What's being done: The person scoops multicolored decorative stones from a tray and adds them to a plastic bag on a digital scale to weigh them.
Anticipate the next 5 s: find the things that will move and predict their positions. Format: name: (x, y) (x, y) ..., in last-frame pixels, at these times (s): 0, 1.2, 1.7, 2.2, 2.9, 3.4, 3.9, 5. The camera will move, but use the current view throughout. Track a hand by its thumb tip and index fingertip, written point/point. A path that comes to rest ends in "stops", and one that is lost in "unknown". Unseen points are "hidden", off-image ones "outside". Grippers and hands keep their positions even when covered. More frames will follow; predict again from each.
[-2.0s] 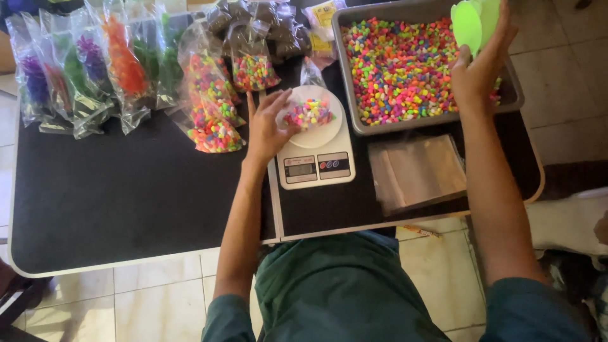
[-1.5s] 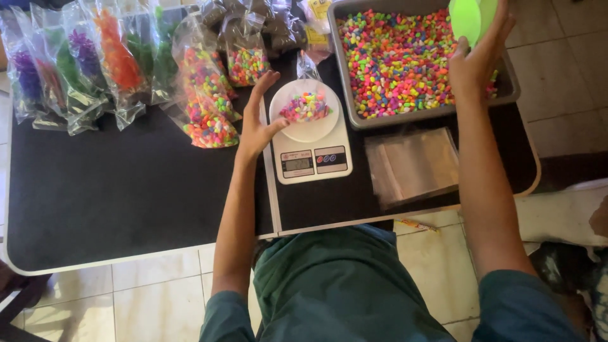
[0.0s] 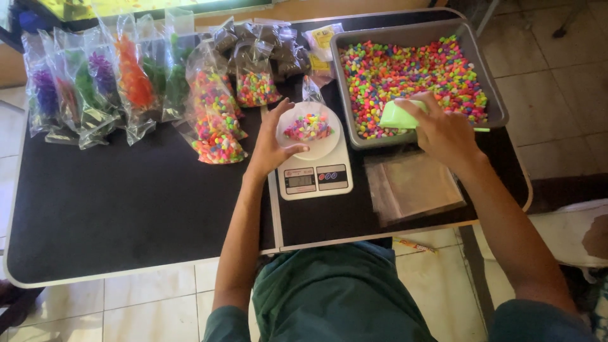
green plastic strainer scoop: (402, 115) (440, 54) (404, 52) (415, 69) (359, 66) (330, 77) (321, 81) (372, 53)
left hand: (310, 150)/(286, 99) (309, 147)/(288, 99) (313, 150)/(296, 105) (316, 144)/(301, 105) (318, 136)/(302, 104) (317, 131)/(317, 116) (313, 116)/(324, 113) (313, 137)/(312, 107)
right hand: (423, 127)/(396, 105) (444, 79)/(461, 29) (403, 87)/(416, 31) (423, 91)/(427, 49) (364, 95)/(376, 39) (333, 103)/(343, 51) (325, 106)/(336, 55) (392, 77)/(383, 39)

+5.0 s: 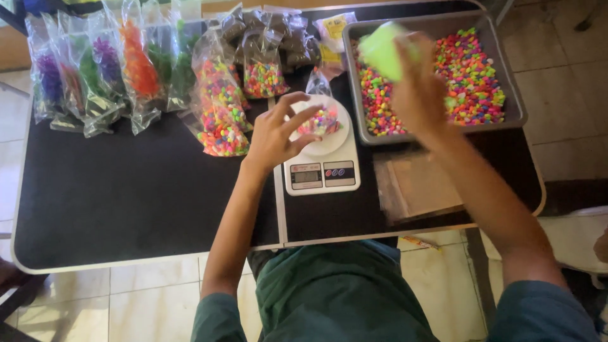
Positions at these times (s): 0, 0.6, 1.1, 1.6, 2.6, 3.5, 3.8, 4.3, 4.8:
green plastic strainer scoop: (385, 50) (486, 39) (439, 94) (435, 101) (470, 45) (419, 76) (433, 88) (444, 73) (397, 53)
left hand: (320, 138)/(320, 106) (302, 146)/(286, 107) (310, 151)/(289, 105) (310, 150)/(290, 105) (309, 151)/(289, 105) (310, 151)/(290, 104) (313, 154)/(289, 102) (315, 144)/(300, 103) (312, 116)/(324, 112)
right hand: (404, 77)/(397, 37) (486, 65)/(500, 21) (462, 116)/(438, 75) (461, 121)/(433, 89) (469, 78)/(492, 18) (434, 105)/(418, 64) (443, 108)/(438, 63) (450, 94)/(455, 48) (398, 83)/(416, 26)

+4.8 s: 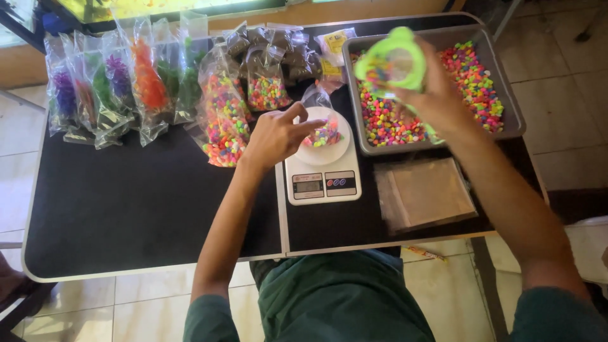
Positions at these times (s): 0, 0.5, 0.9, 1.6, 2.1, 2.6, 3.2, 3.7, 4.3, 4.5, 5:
green plastic strainer scoop: (392, 66) (327, 94) (327, 92) (380, 61) (501, 53) (493, 56) (491, 57) (489, 57) (489, 58) (488, 60) (482, 53)
left hand: (312, 126)/(324, 122) (306, 128)/(331, 124) (307, 129)/(331, 125) (316, 136)/(319, 112) (290, 147)/(277, 127) (312, 159)/(286, 114) (328, 143)/(316, 105) (320, 132)/(311, 102) (297, 155)/(276, 108) stops
right hand: (394, 94)/(410, 40) (339, 116)/(336, 68) (336, 117)/(324, 76) (392, 87)/(380, 53) (495, 80)/(510, 39) (491, 79)/(501, 42) (486, 81)/(499, 44) (486, 83)/(495, 44) (486, 78)/(498, 42) (487, 80)/(501, 41) (473, 85)/(486, 36)

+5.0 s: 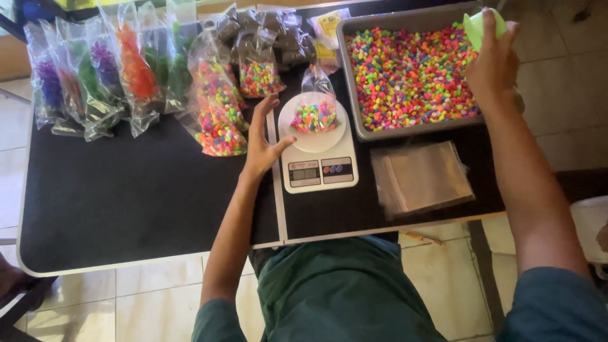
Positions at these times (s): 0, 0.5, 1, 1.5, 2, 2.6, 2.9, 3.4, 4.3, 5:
green plastic strainer scoop: (483, 30) (441, 34) (426, 49) (422, 68) (439, 66) (398, 53) (348, 58) (326, 73) (322, 75) (459, 51)
left hand: (294, 138)/(272, 97) (301, 139)/(280, 97) (313, 142)/(288, 96) (315, 147)/(287, 97) (318, 134)/(298, 92) (321, 109)/(312, 92) (310, 106)/(314, 110) (319, 107)/(321, 109) (313, 107)/(327, 108) (299, 130)/(286, 99)
right hand: (473, 64)/(487, 11) (440, 61)/(444, 17) (432, 80)/(424, 38) (425, 98)/(412, 56) (444, 91)/(450, 41) (396, 79)/(411, 27) (351, 87)/(364, 29) (333, 98)/(335, 48) (338, 100)/(313, 66) (448, 69)/(487, 27)

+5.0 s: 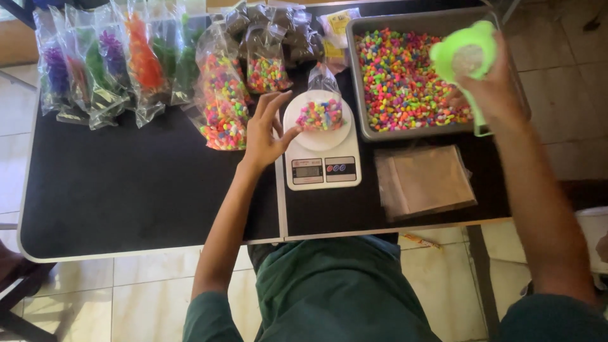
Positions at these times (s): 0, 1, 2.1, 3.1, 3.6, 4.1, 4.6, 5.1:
green plastic strainer scoop: (465, 55) (483, 78) (493, 78) (493, 78) (493, 78) (493, 78) (464, 69) (454, 38)
left hand: (301, 127)/(290, 96) (312, 143)/(289, 92) (325, 131)/(323, 95) (325, 129)/(317, 96) (316, 134)/(303, 87) (295, 134)/(278, 93) (305, 139)/(289, 100) (310, 145)/(292, 104)
right hand: (453, 73)/(495, 32) (479, 86)/(512, 51) (332, 126)/(332, 90) (326, 76)/(320, 69) (358, 67)/(359, 48) (502, 73)/(543, 52) (461, 88)/(494, 66) (457, 59)/(473, 21)

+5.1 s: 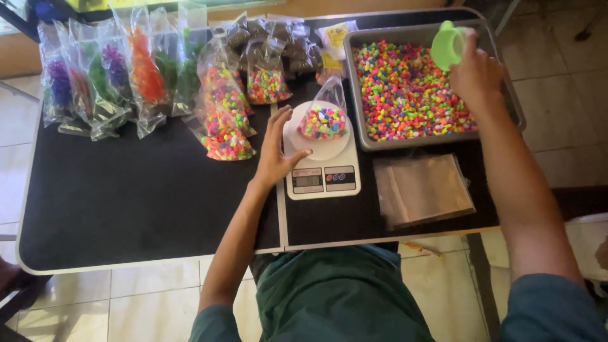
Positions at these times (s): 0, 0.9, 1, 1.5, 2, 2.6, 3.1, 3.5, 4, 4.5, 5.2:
green plastic strainer scoop: (448, 48) (425, 65) (423, 71) (440, 77) (403, 64) (344, 75) (341, 74) (355, 65) (460, 59) (500, 69) (477, 86)
left hand: (310, 151)/(293, 112) (317, 157)/(298, 112) (317, 159)/(297, 112) (321, 161)/(296, 112) (325, 153)/(305, 103) (335, 134)/(313, 88) (337, 132)/(313, 88) (337, 137)/(312, 88) (297, 168)/(272, 120) (294, 169)/(273, 127) (313, 157)/(293, 109)
right hand: (453, 68)/(467, 32) (429, 84)/(431, 49) (428, 91)/(429, 52) (440, 96)/(456, 53) (407, 91)/(427, 37) (351, 100)/(367, 56) (349, 100)/(363, 58) (361, 94)/(383, 43) (454, 82)/(485, 44) (494, 93)/(535, 55) (475, 97)/(515, 71)

